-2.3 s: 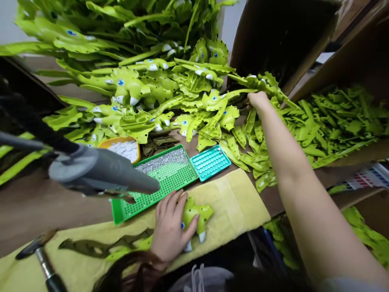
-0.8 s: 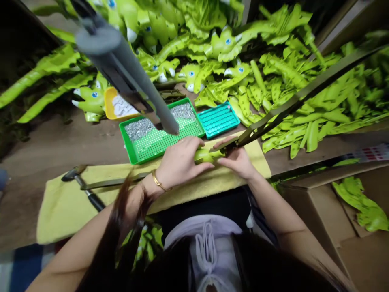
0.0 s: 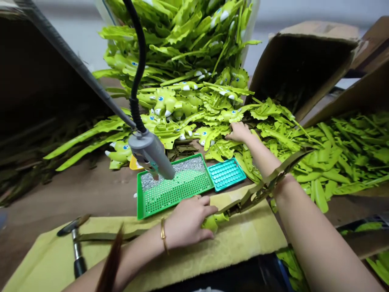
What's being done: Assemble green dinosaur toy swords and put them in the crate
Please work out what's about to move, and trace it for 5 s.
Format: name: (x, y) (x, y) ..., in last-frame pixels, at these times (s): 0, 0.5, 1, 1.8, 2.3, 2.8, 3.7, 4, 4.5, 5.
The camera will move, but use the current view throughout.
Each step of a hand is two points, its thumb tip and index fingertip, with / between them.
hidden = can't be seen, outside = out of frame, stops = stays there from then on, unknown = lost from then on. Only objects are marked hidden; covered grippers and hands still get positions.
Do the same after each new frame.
green dinosaur-head toy body with long limb: (208, 223) (208, 222) (208, 219) (204, 222) (207, 229) (214, 230) (220, 230) (215, 229) (218, 240) (215, 238)
olive lattice blade: (267, 185) (268, 184) (260, 184) (260, 168) (266, 171) (277, 169) (280, 166) (265, 179) (268, 182) (263, 175)
olive handle half-shell: hidden hidden hidden (238, 208) (234, 209) (239, 216) (247, 205) (242, 208) (244, 215) hidden
slim green cover piece: hidden hidden hidden hidden hidden hidden hidden hidden (310, 205) (263, 209)
left hand: (215, 240)/(217, 214) (214, 239)/(216, 215) (214, 237)/(216, 213) (223, 227)/(221, 201) (224, 235)/(220, 207) (233, 250)/(227, 207) (248, 221)/(237, 208) (240, 217)/(243, 197) (259, 214)/(248, 210) (253, 204)/(244, 203)
right hand: (228, 135)/(231, 127) (251, 129)/(250, 125) (243, 133)/(243, 129) (235, 218)/(233, 206) (231, 220)/(240, 190) (221, 224)/(221, 218) (253, 202)/(250, 198) (268, 184)/(272, 181) (317, 204)/(315, 191) (263, 201)/(258, 189)

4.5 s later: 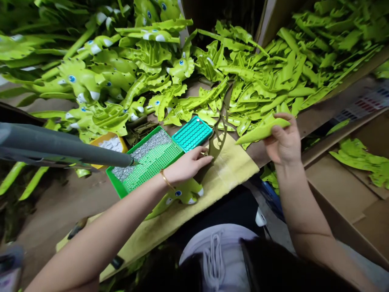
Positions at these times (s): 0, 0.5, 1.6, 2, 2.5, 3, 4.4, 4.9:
green dinosaur-head toy body with long limb: (182, 193) (179, 193) (180, 200) (176, 200) (170, 191) hidden (164, 195) (162, 196)
olive lattice blade: (220, 126) (212, 121) (214, 128) (210, 133) (205, 130) hidden (206, 154) (205, 155)
slim green cover piece: (263, 131) (225, 152) (216, 140) (210, 143) (204, 141) hidden (205, 158) (206, 157)
left hand: (216, 158)/(211, 159) (207, 153)/(204, 155) (207, 163)/(203, 137) (204, 164)/(201, 140) (200, 161)/(200, 148) unknown
right hand: (266, 127)/(267, 116) (221, 145)/(219, 137) (220, 139)/(207, 134) (212, 143)/(204, 139) (204, 147)/(203, 149) (223, 96)/(226, 92) (204, 80)/(203, 64) (273, 76)/(295, 64)

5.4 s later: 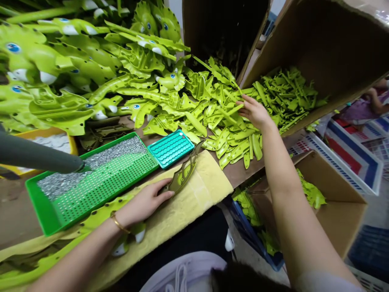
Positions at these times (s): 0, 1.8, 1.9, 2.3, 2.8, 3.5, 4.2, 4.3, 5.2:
green dinosaur-head toy body with long limb: (120, 227) (122, 204) (116, 205) (124, 225) (117, 228) (108, 235) (113, 248) (108, 250) (70, 264)
olive lattice blade: (184, 173) (183, 174) (182, 174) (188, 173) (189, 169) (184, 172) (184, 170) (182, 173) (157, 196)
olive handle half-shell: hidden hidden hidden hidden hidden hidden (153, 203) (152, 205) (146, 214)
slim green cover piece: hidden (272, 132) (269, 133) (237, 141) (183, 187) (178, 188) (174, 194) (177, 194) (157, 207)
gray electric screwdriver: (33, 154) (33, 154) (33, 154) (33, 154) (33, 154) (33, 154) (33, 154) (33, 154) (68, 130)
left hand: (175, 191)/(175, 180) (174, 189)/(172, 180) (174, 189)/(170, 181) (179, 192)/(174, 182) (183, 198)/(179, 195) (177, 201)/(178, 192) (171, 209)/(169, 198) unknown
right hand: (243, 103)/(240, 98) (264, 122)/(267, 123) (262, 131)/(267, 131) (232, 141)/(232, 134) (184, 198)/(181, 175) (180, 193)/(183, 177) (182, 179)/(192, 185) (186, 175)/(194, 184) (21, 162)/(27, 144)

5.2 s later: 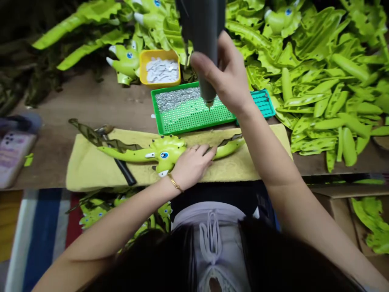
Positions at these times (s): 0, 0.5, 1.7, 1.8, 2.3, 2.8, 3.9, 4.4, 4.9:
olive lattice blade: (228, 141) (224, 141) (229, 139) (229, 136) (221, 140) (227, 138) (220, 141) (223, 140) hidden
olive handle half-shell: (217, 150) (211, 153) hidden hidden (207, 151) stops
slim green cover piece: (227, 149) (224, 147) (226, 148) (228, 145) (220, 147) (221, 147) (219, 148) (221, 148) (217, 152)
gray electric screwdriver: (205, 41) (249, 49) (280, 68) (283, 70) (244, 49) hidden (242, 49) (256, 86) (255, 104)
left hand: (213, 161)/(218, 149) (213, 158)/(208, 151) (214, 157)/(207, 152) (213, 157)/(207, 152) (203, 157)/(202, 152) stops
right hand: (189, 52)/(191, 38) (211, 62)/(210, 57) unknown

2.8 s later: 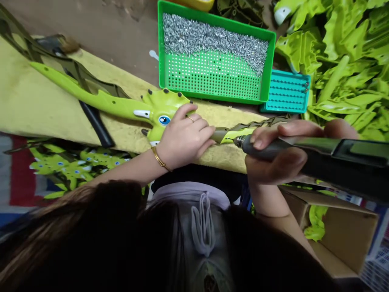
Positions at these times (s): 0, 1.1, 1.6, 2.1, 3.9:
green dinosaur-head toy body with long limb: (165, 118) (165, 118) (165, 115) (166, 118) (174, 121)
olive lattice blade: (249, 126) (240, 127) (243, 127) hidden hidden
olive handle half-shell: (219, 135) (218, 135) (219, 135) (219, 136) (201, 138)
slim green cover piece: (238, 135) (236, 136) (238, 136) (231, 139) hidden
gray electric screwdriver: hidden outside hidden (357, 92) hidden
left hand: (213, 138)/(212, 133) (213, 140)/(213, 132) (214, 140)/(212, 133) (215, 139)/(212, 133) (169, 138)/(155, 131)

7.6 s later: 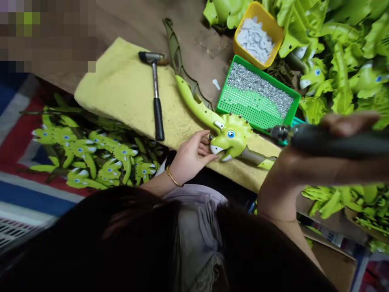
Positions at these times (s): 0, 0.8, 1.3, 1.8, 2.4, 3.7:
gray electric screwdriver: (334, 142) (334, 71) (328, 71) (331, 68) (332, 65) hidden
left hand: (220, 158)/(211, 134) (226, 158)/(215, 139) stops
right hand: outside (288, 70)/(286, 62) (292, 70)/(299, 67) (284, 68)/(285, 60) (282, 71)/(280, 60) unknown

